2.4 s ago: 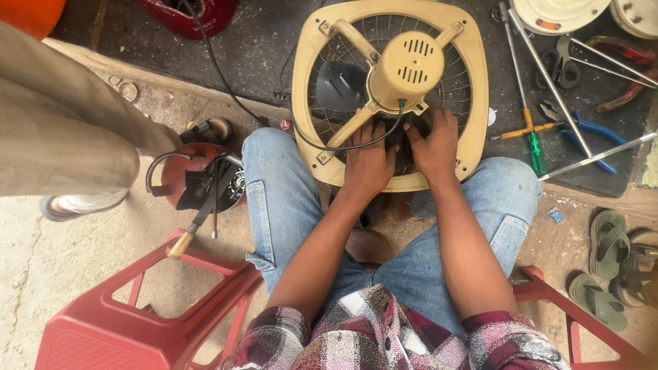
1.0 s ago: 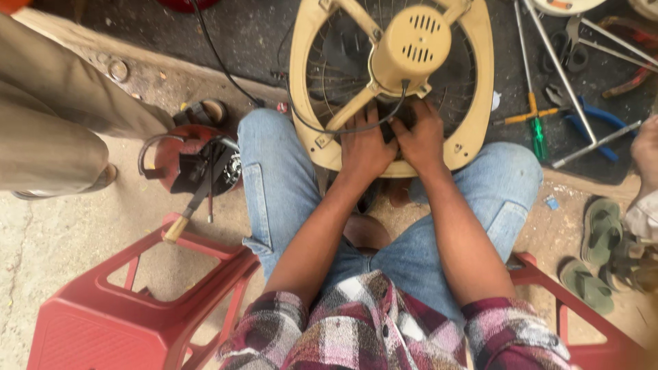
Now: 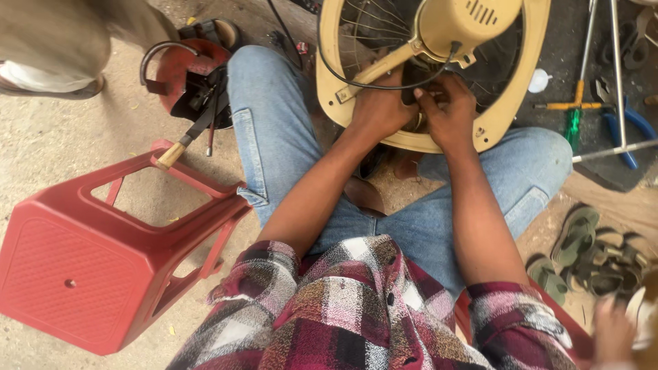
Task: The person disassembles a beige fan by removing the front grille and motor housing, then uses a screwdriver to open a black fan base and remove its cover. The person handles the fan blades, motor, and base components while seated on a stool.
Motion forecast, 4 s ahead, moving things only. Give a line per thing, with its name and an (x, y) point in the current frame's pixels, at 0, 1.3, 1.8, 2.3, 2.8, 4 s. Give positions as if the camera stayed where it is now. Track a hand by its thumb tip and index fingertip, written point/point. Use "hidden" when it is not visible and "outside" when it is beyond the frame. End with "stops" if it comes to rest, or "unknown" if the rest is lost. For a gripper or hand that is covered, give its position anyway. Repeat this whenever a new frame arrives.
beige exhaust fan: (434, 49) (422, 69) (401, 75) (403, 72) stops
T-handle socket wrench: (214, 118) hidden (200, 121) (199, 103) (229, 156) (487, 88)
left hand: (414, 102)/(404, 50) (219, 73)/(219, 67) (201, 132)/(198, 137) (199, 99)/(208, 111) (248, 191)/(254, 189) (442, 142)/(450, 108)
right hand: (419, 91)/(426, 80) (411, 90)/(414, 73) (398, 89)/(403, 77) (400, 91)/(402, 76) (398, 96)/(403, 79) (497, 104)/(531, 58)

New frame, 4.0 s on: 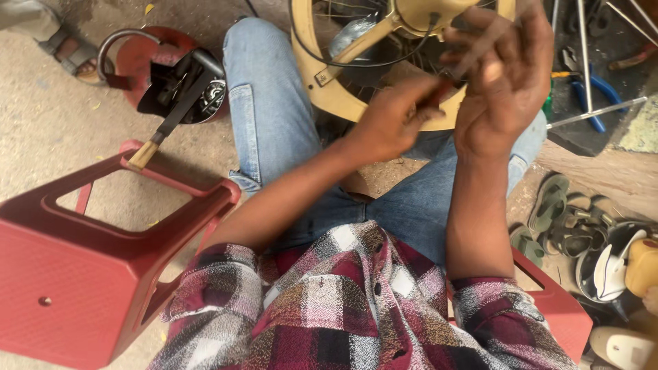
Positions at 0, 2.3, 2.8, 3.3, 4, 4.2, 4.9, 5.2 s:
beige exhaust fan: (396, 41) (384, 41) (396, 31) outside outside outside stops
T-handle socket wrench: (475, 53) outside outside outside outside outside outside outside
left hand: (435, 112)/(442, 76) (375, 24)/outside (396, 19)/outside (410, 12)/outside (413, 11)/outside stops

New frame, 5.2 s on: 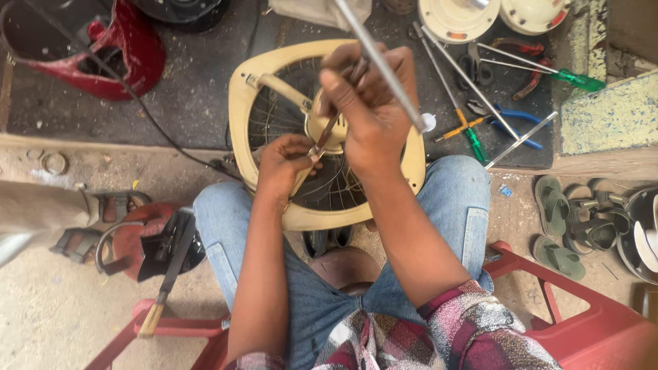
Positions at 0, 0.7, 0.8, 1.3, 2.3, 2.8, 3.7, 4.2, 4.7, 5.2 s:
beige exhaust fan: (324, 134) (328, 137) (328, 137) (328, 137) (328, 137) (328, 137) (335, 123) (331, 110) stops
T-handle socket wrench: (347, 90) (347, 84) (332, 93) (161, 176) (121, 313) (169, 286) (186, 271) stops
left hand: (315, 158)/(313, 143) (311, 151)/(275, 130) (282, 154)/(242, 138) (182, 239)/(186, 252) (137, 267)/(146, 262) (178, 226)/(177, 223) (371, 126)/(329, 71) (365, 112)/(337, 65) stops
right hand: (326, 75)/(365, 82) (353, 82)/(363, 64) (348, 86)/(353, 71) (289, 196)/(272, 171) (396, 156)/(396, 148) (397, 155)/(397, 147) (377, 130)/(374, 74) (347, 129)/(357, 60) stops

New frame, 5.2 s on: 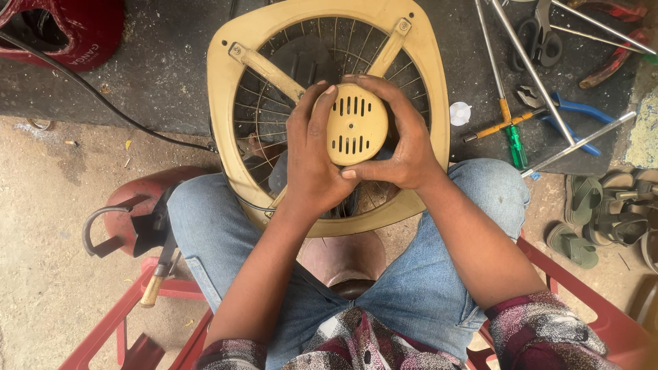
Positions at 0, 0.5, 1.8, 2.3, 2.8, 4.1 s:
beige exhaust fan: (329, 117) (329, 117) (330, 124) (330, 124) (330, 124) (328, 137)
left hand: (369, 150)/(330, 91) (372, 150)/(332, 90) (340, 149)/(293, 86) (293, 126)/(274, 86) (205, 122)/(184, 115) (220, 176)/(222, 170)
right hand: (342, 177)/(360, 83) (344, 175)/(361, 81) (398, 123)/(388, 68) (408, 110)/(389, 77) (429, 89)/(436, 77) (430, 168)/(456, 153)

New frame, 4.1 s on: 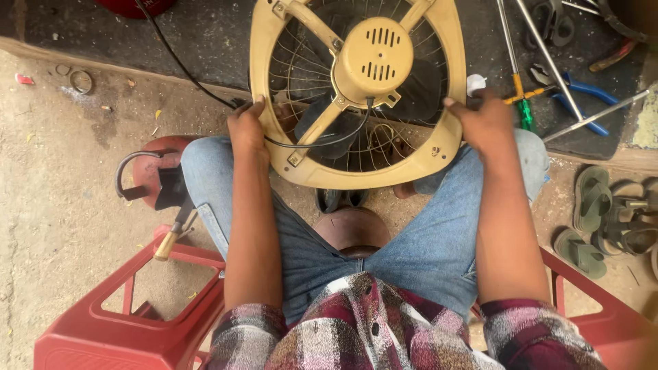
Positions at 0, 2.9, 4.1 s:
black table fan with wire grille: (631, 16) (631, 16) outside
left hand: (259, 100)/(260, 102) outside outside
right hand: (448, 105)/(472, 97) outside outside/(649, 7)

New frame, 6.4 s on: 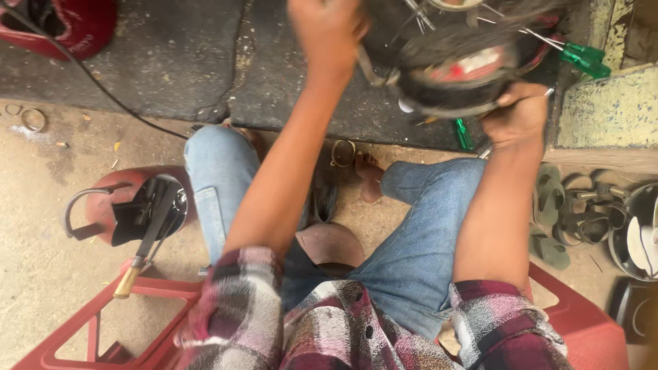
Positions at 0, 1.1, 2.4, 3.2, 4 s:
black table fan with wire grille: (452, 36) (325, 104) (277, 122) (288, 127) (288, 141)
left hand: outside (241, 130)/(256, 151) (203, 108)/(175, 83) (224, 110)/(195, 81) (253, 127)/(226, 113)
right hand: (511, 93)/(487, 59) (465, 144)/(455, 140) (352, 200)/(368, 194) (380, 161)/(373, 126) (359, 161)/(360, 151)

